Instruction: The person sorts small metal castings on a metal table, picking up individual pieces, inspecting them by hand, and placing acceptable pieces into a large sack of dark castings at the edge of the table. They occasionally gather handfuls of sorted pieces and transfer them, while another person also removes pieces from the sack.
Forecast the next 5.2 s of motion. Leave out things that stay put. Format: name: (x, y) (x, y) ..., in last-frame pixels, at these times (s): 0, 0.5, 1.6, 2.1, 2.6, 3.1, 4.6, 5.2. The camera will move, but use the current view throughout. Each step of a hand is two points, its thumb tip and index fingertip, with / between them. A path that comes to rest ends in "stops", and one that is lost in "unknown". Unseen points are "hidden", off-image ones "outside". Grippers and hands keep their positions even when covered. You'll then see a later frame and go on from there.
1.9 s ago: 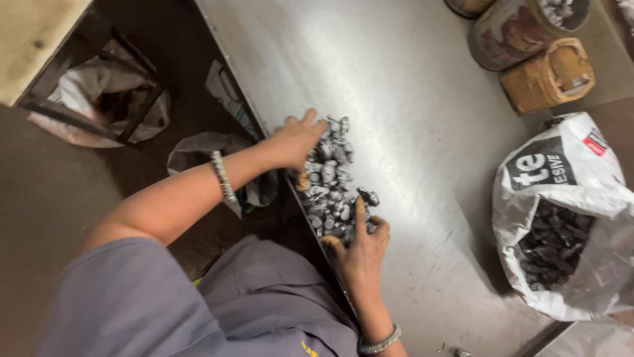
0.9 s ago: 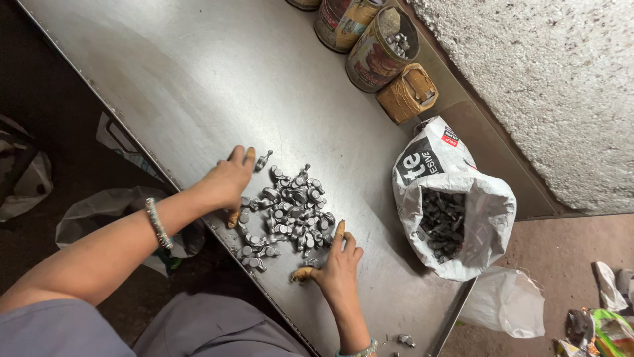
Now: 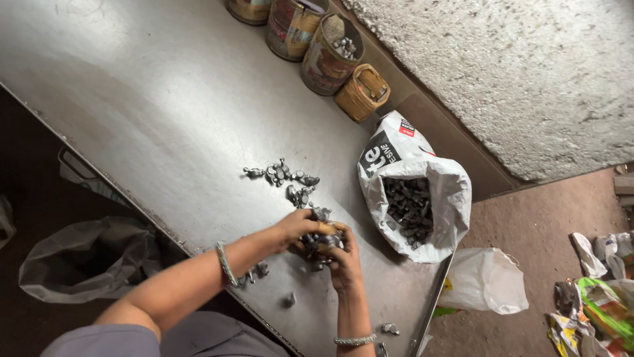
first handful of silver castings: (319, 241) (319, 226) (273, 200) (67, 231) (93, 268) (99, 265) hidden hidden
second handful of silver castings: (287, 180) (287, 180) (287, 180) (287, 180) (287, 180) (287, 180) (265, 253) (290, 246)
left hand: (338, 226)/(335, 223) (320, 192)/(334, 202) (256, 172)/(279, 175) (7, 207)/(51, 196) (36, 252)/(62, 229) (44, 267)/(66, 240) (221, 289)/(237, 218) (253, 278)/(258, 211)
right hand: (326, 248)/(331, 224) (313, 228)/(327, 214) (308, 258)/(313, 240) (198, 231)/(202, 212) (195, 215)/(188, 179) (215, 218)/(207, 180) (279, 274)/(284, 249) (291, 281)/(304, 263)

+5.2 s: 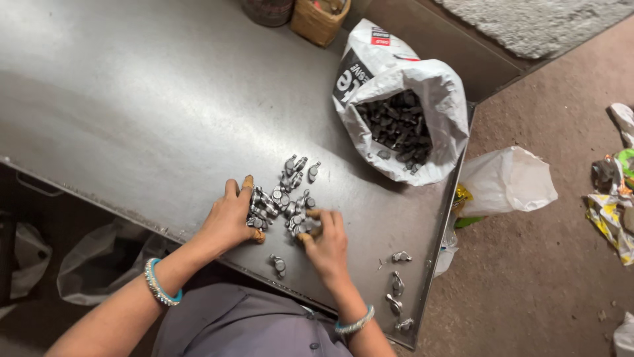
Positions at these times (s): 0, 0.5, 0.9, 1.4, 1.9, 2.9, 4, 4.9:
second handful of silver castings: (282, 203) (279, 192) (282, 202) (276, 193) (277, 186) (258, 192) (250, 197) (242, 195)
small silver casting: (383, 155) (383, 155) (383, 155) (383, 155) (383, 155) hidden (390, 251) (373, 235)
left hand: (262, 240)/(248, 176) (267, 221)/(263, 151) (242, 235)/(252, 162) (256, 220)/(255, 162) (271, 176)/(279, 164) (237, 161)/(263, 161) (225, 171)/(252, 170) (216, 170)/(245, 168)
right hand: (301, 234)/(309, 214) (276, 179)/(287, 147) (305, 249)/(319, 180) (277, 226)/(301, 172) (263, 194)/(274, 155) (359, 156)/(386, 153) (379, 248)/(389, 242) (374, 243)/(388, 233)

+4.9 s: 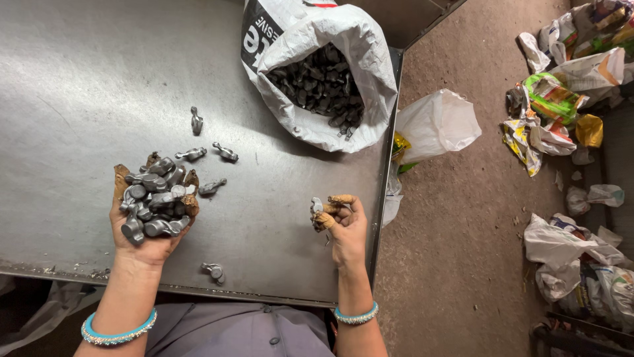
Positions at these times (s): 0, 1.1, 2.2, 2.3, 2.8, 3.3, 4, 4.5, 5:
second handful of silver castings: (156, 199) (158, 203) (196, 201) (198, 207) (139, 206) outside (23, 310) hidden hidden
small bunch of silver castings: (206, 152) (206, 152) (206, 152) (206, 152) (222, 149) (191, 143) (210, 132) (208, 132) (245, 162)
small silver casting: (318, 208) (331, 222) (245, 199) (223, 208) hidden hidden hidden hidden hidden
left hand: (117, 172)/(156, 161) (119, 176)/(159, 165) (163, 167)/(197, 159) (170, 168)/(204, 161) (92, 177)/(130, 159) outside outside (14, 292)/outside outside
right hand: (322, 214)/(335, 200) (338, 230)/(338, 208) (248, 207)/(249, 186) (219, 211)/(214, 192) (227, 166)/(222, 99) (190, 153)/(183, 135) (210, 147)/(207, 131) (206, 148)/(205, 133) (245, 175)/(240, 167)

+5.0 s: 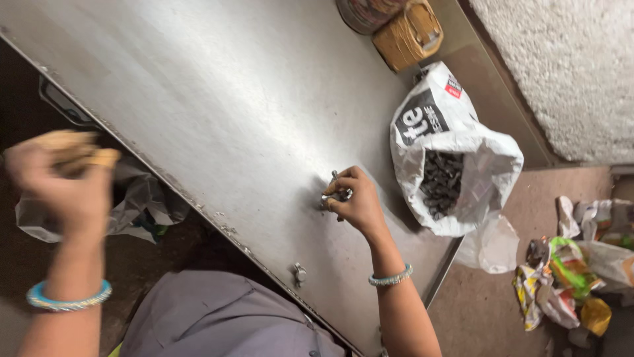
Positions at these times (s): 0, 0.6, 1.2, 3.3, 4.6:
small bunch of silver castings: (337, 193) (308, 220) (297, 209) hidden hidden
small silver casting: (298, 274) (274, 268) hidden hidden hidden
small silver casting: (403, 295) (403, 295) (403, 295) (403, 295) (368, 288)
left hand: (113, 140)/(76, 138) (270, 267)/(282, 258) (297, 185)/(311, 196) unknown
right hand: (329, 202)/(328, 194) (295, 231)/(298, 216) (276, 224)/(278, 206) (358, 317)/(381, 306) (357, 289)/(368, 281)

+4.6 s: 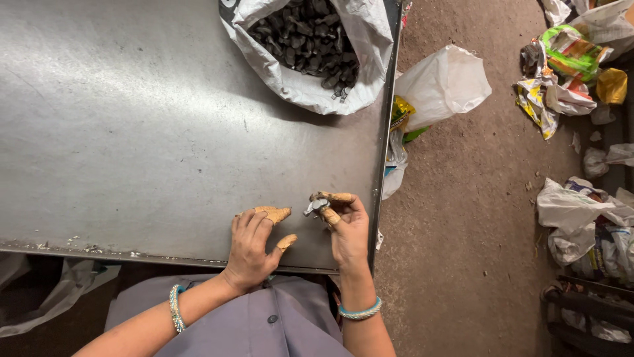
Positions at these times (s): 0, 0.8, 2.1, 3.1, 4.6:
small silver casting: (317, 206) (295, 219) (295, 224) (291, 219) (296, 232)
left hand: (287, 240)/(277, 222) (281, 231)/(273, 223) (276, 230)/(274, 232) (273, 213)/(282, 216) (280, 223)/(283, 243)
right hand: (323, 209)/(330, 196) (312, 222)/(307, 208) (315, 222)/(307, 218) (311, 225)/(306, 216) (308, 226)/(304, 227)

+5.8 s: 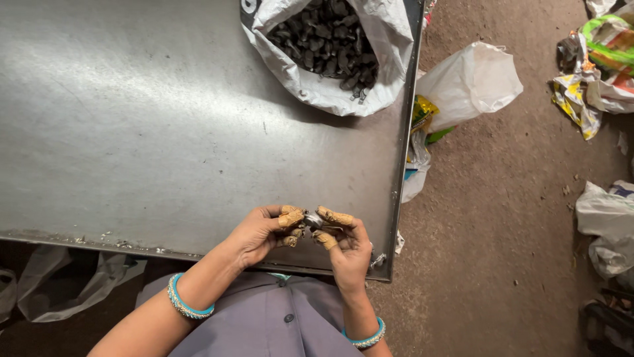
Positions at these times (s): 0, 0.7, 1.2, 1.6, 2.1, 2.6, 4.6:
small silver casting: (313, 221) (315, 226) (314, 225) (273, 213) (291, 176) hidden hidden
small silver casting: (367, 247) (367, 247) (367, 247) (367, 247) (363, 248) (313, 228) hidden
left hand: (293, 215)/(300, 214) (301, 218)/(302, 228) (300, 217)/(302, 226) (289, 222)/(275, 225) (312, 179)/(311, 175) (296, 216)/(300, 217) outside
right hand: (323, 233)/(332, 216) (332, 226)/(331, 217) (330, 227)/(326, 216) (302, 251)/(304, 235) (355, 252)/(369, 238) (317, 241)/(334, 221) (376, 258)/(387, 248)

